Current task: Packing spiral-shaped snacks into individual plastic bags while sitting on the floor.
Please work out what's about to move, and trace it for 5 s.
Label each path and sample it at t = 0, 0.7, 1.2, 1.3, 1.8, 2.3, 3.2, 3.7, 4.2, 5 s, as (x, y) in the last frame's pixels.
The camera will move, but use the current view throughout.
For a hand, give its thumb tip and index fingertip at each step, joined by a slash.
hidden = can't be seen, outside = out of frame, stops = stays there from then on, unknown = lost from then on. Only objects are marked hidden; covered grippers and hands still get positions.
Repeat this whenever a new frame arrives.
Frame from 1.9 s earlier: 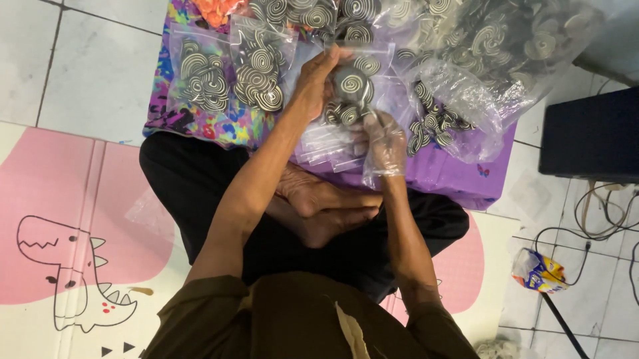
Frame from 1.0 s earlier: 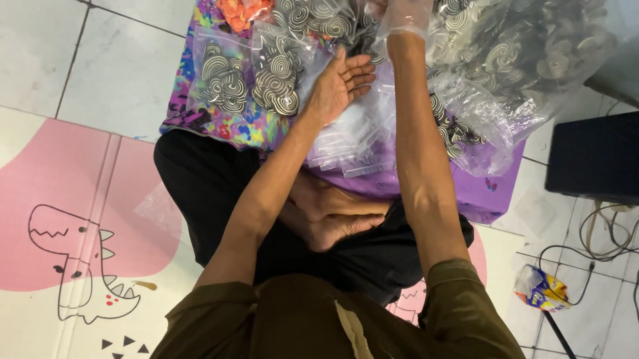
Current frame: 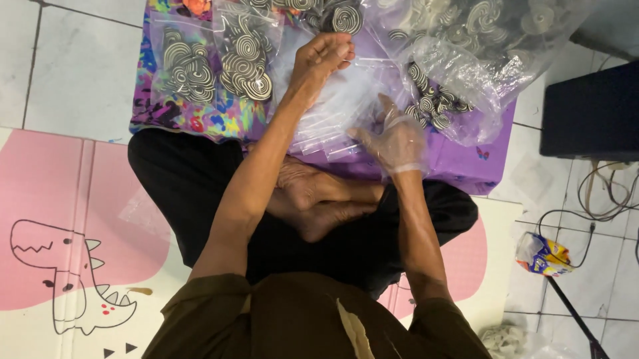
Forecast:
small clear zip bag: hidden hidden hidden hidden (373, 114) (377, 117) (394, 98) (376, 98) (369, 104) (370, 108)
left hand: (348, 49)/(351, 39) (364, 87)/(371, 62) (370, 130)/(379, 76) (367, 129)/(378, 77) (375, 121)/(377, 76) (376, 119)/(374, 77) (364, 84)/(365, 63) (376, 109)/(377, 88) (372, 105)/(381, 105) (396, 142)/(405, 79)
right hand: (352, 129)/(382, 93) (381, 118)/(385, 111) (387, 111)/(394, 103) (395, 109)/(399, 102) (397, 135)/(406, 95) (401, 129)/(401, 104) (426, 85)/(428, 80) (380, 84)/(388, 72) (380, 106)/(383, 83) (386, 107)/(385, 94)

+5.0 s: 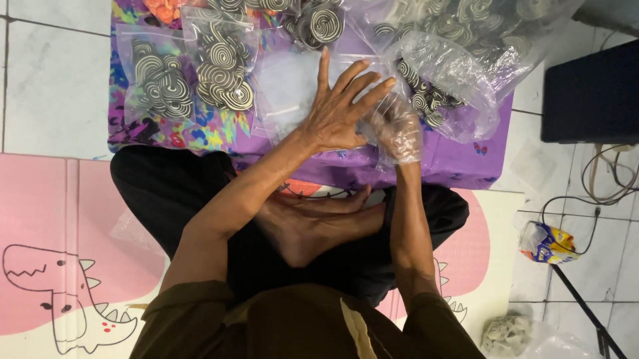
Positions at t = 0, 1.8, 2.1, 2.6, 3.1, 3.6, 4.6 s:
small clear zip bag: (357, 112) (367, 105) (366, 105) (374, 102) (370, 100) stops
left hand: (387, 144)/(391, 80) (368, 131)/(378, 83) (368, 134)/(378, 79) (383, 142)/(395, 73) (387, 118)/(393, 73) (368, 124)/(382, 77) (389, 121)/(388, 73)
right hand: (374, 109)/(371, 96) (432, 120)/(427, 117) (420, 97)/(423, 95) (391, 115)/(405, 96) (423, 110)/(423, 114) (429, 62)/(441, 67) (434, 90)/(429, 100)

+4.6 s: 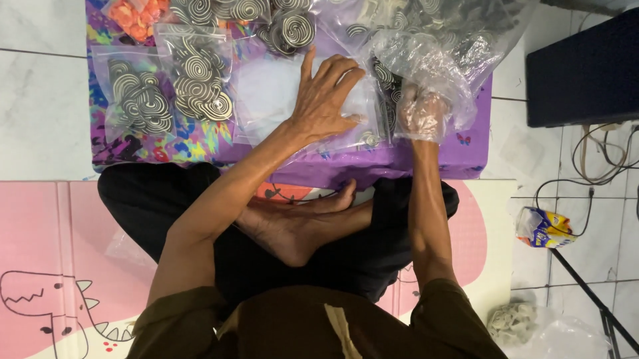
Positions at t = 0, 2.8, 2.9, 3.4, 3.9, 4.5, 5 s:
right hand: (411, 84)/(407, 94) (377, 113)/(365, 117) (379, 112)/(368, 116) (391, 83)/(387, 88) (376, 74)/(395, 100) (387, 71)/(391, 98) (403, 73)/(410, 76)

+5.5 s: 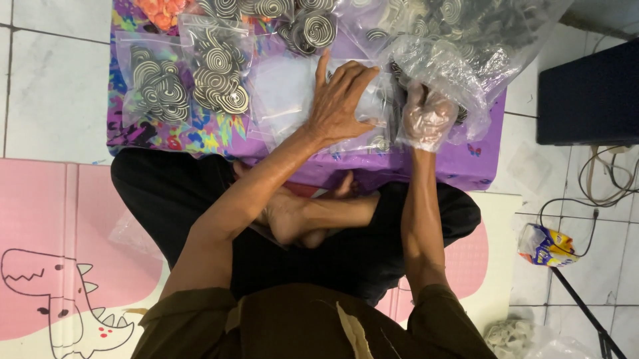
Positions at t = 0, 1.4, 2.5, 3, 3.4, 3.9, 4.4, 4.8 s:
black and white spiral snack: hidden hidden hidden hidden hidden (393, 109) (361, 107) (361, 107)
left hand: (382, 122)/(375, 69) (382, 126)/(378, 74) (387, 130)/(386, 77) (386, 125)/(384, 70) (389, 128)/(384, 68) (393, 130)/(380, 69) (385, 120)/(377, 64) (385, 119)/(378, 63)
right hand: (419, 83)/(413, 97) (379, 79)/(381, 62) (388, 108)/(385, 86) (436, 114)/(435, 115) (451, 99)/(447, 105) (405, 114)/(411, 109) (436, 107)/(425, 106) (426, 96)/(428, 97)

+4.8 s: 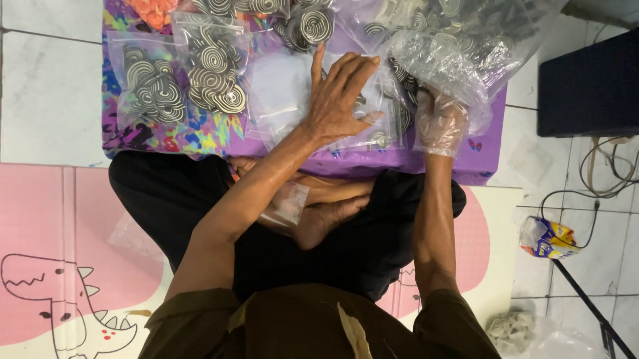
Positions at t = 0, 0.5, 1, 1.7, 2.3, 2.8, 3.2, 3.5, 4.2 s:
small clear zip bag: (355, 92) (355, 93) (355, 95) (351, 98) (347, 77) (359, 95) (361, 97) (364, 102) (358, 97)
left hand: (383, 114)/(375, 56) (386, 114)/(376, 60) (389, 137)/(380, 68) (385, 114)/(379, 74) (387, 119)/(349, 45) (387, 132)/(379, 69) (390, 128)/(385, 69) (389, 149)/(389, 77) (379, 110)/(382, 69)
right hand: (424, 89)/(427, 90) (424, 100)/(420, 99) (376, 108)/(385, 87) (364, 81)/(374, 58) (402, 70)/(395, 56) (367, 103)/(371, 102) (391, 93)/(387, 85) (370, 93)/(357, 57) (436, 86)/(428, 96)

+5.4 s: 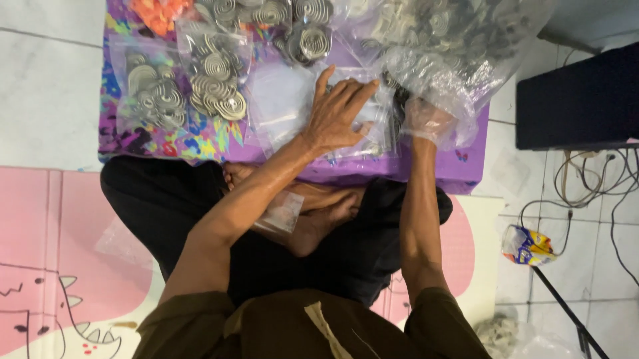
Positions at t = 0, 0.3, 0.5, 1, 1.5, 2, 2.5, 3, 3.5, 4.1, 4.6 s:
left hand: (374, 120)/(375, 83) (369, 119)/(377, 82) (370, 121)/(375, 83) (386, 144)/(371, 78) (387, 144)/(372, 76) (385, 134)/(367, 79) (381, 156)/(366, 86) (388, 146)/(374, 79) (388, 145)/(375, 82) (379, 132)/(376, 81) (371, 132)/(386, 87)
right hand: (419, 109)/(428, 103) (413, 93)/(424, 96) (413, 93)/(422, 107) (426, 102)/(425, 113) (417, 123)/(419, 119) (375, 119)/(386, 102) (383, 123)/(377, 102) (400, 169)/(379, 120) (382, 112)/(387, 94) (380, 91)/(373, 71) (355, 116)/(370, 106)

